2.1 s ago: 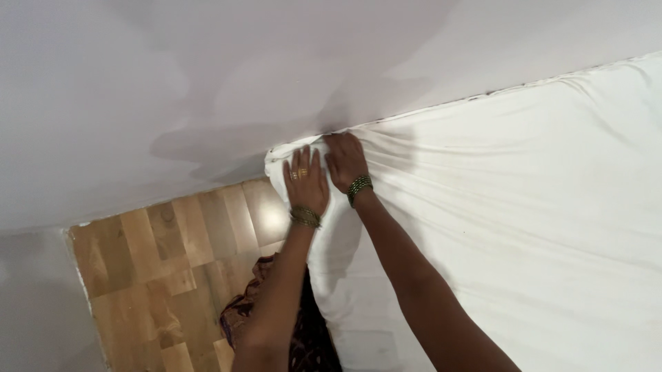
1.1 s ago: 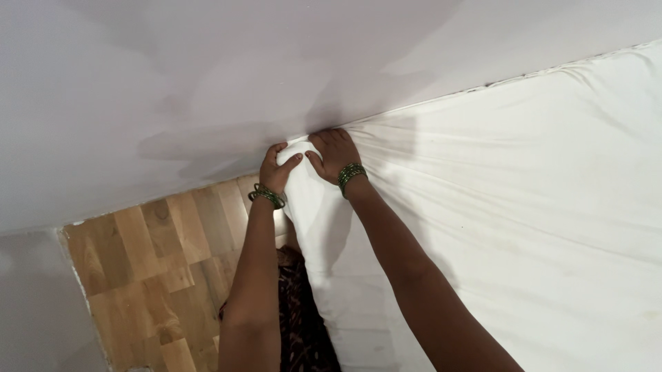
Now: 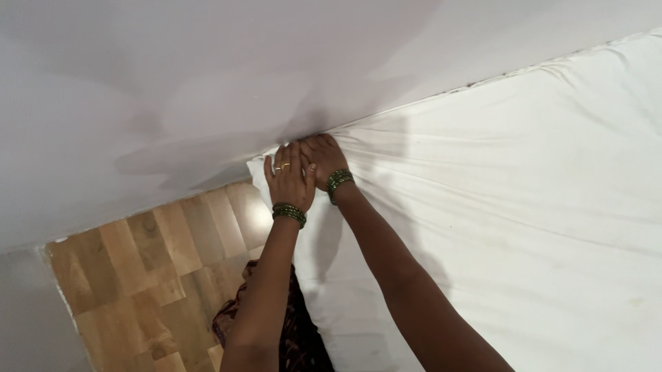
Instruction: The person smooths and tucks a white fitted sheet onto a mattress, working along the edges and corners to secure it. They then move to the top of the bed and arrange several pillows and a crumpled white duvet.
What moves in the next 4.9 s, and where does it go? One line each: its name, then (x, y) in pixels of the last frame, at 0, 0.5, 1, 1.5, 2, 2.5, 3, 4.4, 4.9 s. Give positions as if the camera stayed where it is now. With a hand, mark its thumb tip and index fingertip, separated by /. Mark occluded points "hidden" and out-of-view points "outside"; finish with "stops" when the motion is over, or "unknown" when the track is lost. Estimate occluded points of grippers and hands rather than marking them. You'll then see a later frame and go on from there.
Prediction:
white fitted sheet: (491, 212) (501, 207) (505, 201) (515, 201) (511, 215) (503, 216) (495, 231) (487, 235) (489, 237)
left hand: (312, 164)/(293, 142) (314, 163)/(292, 142) (328, 159)/(323, 129) (333, 152)/(325, 118) (336, 155)/(326, 121) (366, 163)/(345, 102) (367, 164)/(357, 105) (379, 161)/(374, 106) (382, 165)/(370, 104)
right hand: (301, 157)/(298, 144) (305, 159)/(301, 140) (327, 138)/(327, 122) (332, 131)/(333, 116) (352, 128)/(355, 108) (345, 118)/(346, 106) (379, 127)/(387, 109) (382, 125)/(392, 103) (379, 113)/(389, 94)

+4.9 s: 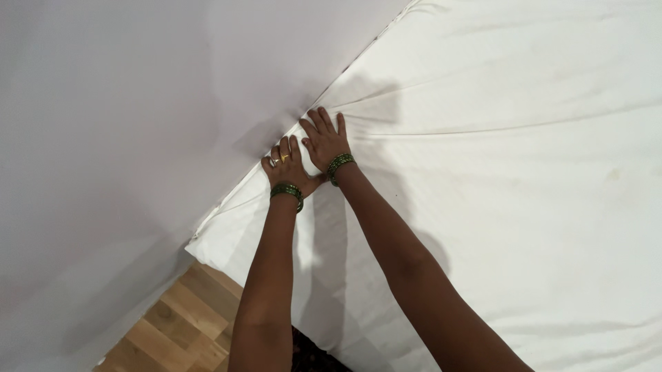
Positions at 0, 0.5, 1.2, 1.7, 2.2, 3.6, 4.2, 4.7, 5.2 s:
white fitted sheet: (460, 191) (457, 198) (450, 211) (457, 211) (447, 204) (433, 212) (422, 211) (415, 211) (415, 216)
left hand: (330, 181)/(290, 137) (337, 181)/(297, 138) (341, 188)/(298, 138) (332, 190)/(300, 140) (328, 170)/(310, 126) (299, 189)/(281, 152) (282, 227)/(248, 185) (280, 234)/(247, 190) (271, 252)/(241, 213)
right hand: (304, 139)/(304, 119) (301, 140)/(300, 122) (305, 141)/(302, 124) (323, 145)/(322, 124) (314, 131)/(309, 118) (288, 166)/(284, 146) (259, 204)/(253, 181) (252, 209)/(249, 187) (252, 231)/(248, 208)

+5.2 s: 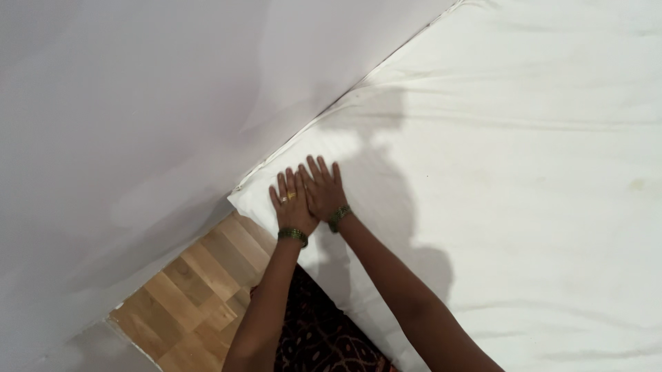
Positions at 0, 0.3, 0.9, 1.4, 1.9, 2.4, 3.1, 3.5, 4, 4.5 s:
white fitted sheet: (476, 186) (482, 202) (478, 218) (477, 215) (482, 236) (477, 240) (460, 230) (457, 229) (458, 237) (474, 260)
left hand: (322, 210)/(296, 170) (314, 219)/(281, 178) (324, 236)/(290, 190) (314, 237)/(287, 206) (316, 232)/(281, 204) (305, 230)/(276, 205) (302, 253)/(292, 234) (292, 286)/(304, 261) (295, 285)/(299, 267) (289, 285)/(297, 263)
right hand: (306, 188)/(302, 165) (295, 200)/(288, 177) (298, 213)/(293, 190) (300, 227)/(293, 204) (297, 231)/(291, 207) (295, 233)/(288, 206) (298, 265)/(299, 239) (303, 290)/(312, 269) (302, 297)/(308, 271) (306, 290)/(308, 280)

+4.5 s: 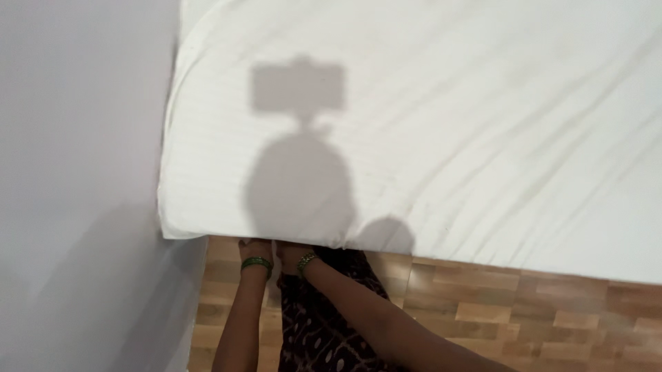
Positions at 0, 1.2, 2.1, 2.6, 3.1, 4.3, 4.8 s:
white fitted sheet: (409, 129) (385, 152) (379, 144) (379, 144) (362, 139) (353, 143) (352, 143)
left hand: (267, 266)/(264, 243) (286, 250)/(295, 220) (317, 256)/(317, 234) (313, 260)/(313, 231) (335, 258)/(340, 237) (327, 257)/(328, 228) (349, 260)/(358, 236)
right hand: (285, 259)/(284, 249) (303, 256)/(303, 224) (316, 255)/(323, 238) (304, 249)/(314, 228) (351, 241)/(364, 226) (325, 262)/(333, 231) (352, 256)/(365, 232)

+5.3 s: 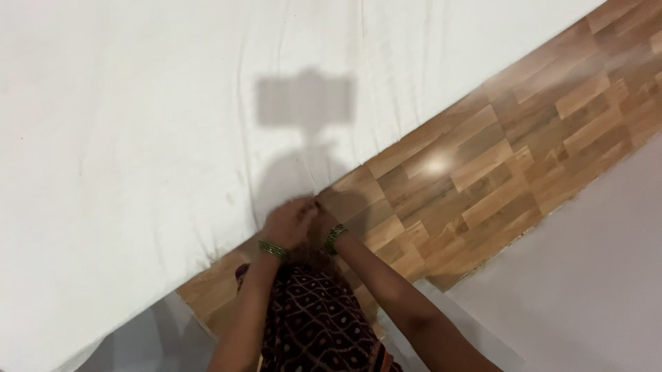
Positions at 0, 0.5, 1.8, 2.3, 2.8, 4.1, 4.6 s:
white fitted sheet: (212, 129) (209, 138) (252, 71) (234, 76) (220, 103) (213, 94) (221, 93)
left hand: (313, 208)/(309, 193) (276, 155)/(270, 133) (259, 221)/(252, 203) (241, 232)/(231, 220) (288, 119)/(273, 93) (230, 143)/(211, 121) (230, 146)/(213, 125)
right hand: (308, 238)/(299, 218) (361, 76)/(376, 69) (371, 119)/(379, 118) (359, 135)/(362, 134) (303, 171)/(306, 163) (349, 77)/(353, 81) (371, 75)/(372, 76)

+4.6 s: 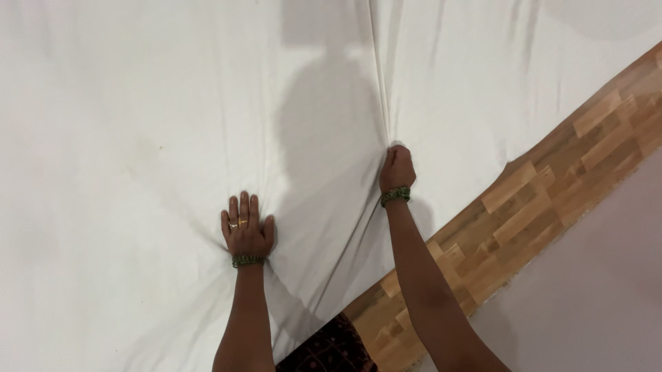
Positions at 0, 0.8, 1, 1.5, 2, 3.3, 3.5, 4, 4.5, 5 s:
white fitted sheet: (259, 165) (273, 158) (281, 155) (297, 142) (304, 135) (294, 141) (290, 142) (298, 140) (308, 140) (332, 131)
left hand: (269, 215)/(254, 196) (264, 221)/(247, 203) (262, 223)/(245, 203) (364, 152)/(352, 124) (350, 159)/(334, 134) (338, 180)/(320, 154) stops
right hand: (392, 151)/(392, 151) (393, 144)/(404, 121) (398, 147)/(411, 126) (390, 156)/(409, 135) (377, 170)/(394, 152) (451, 134)/(451, 134) (468, 135)/(474, 131) (422, 135)/(439, 117) (417, 131)/(437, 114) (412, 136)/(433, 119)

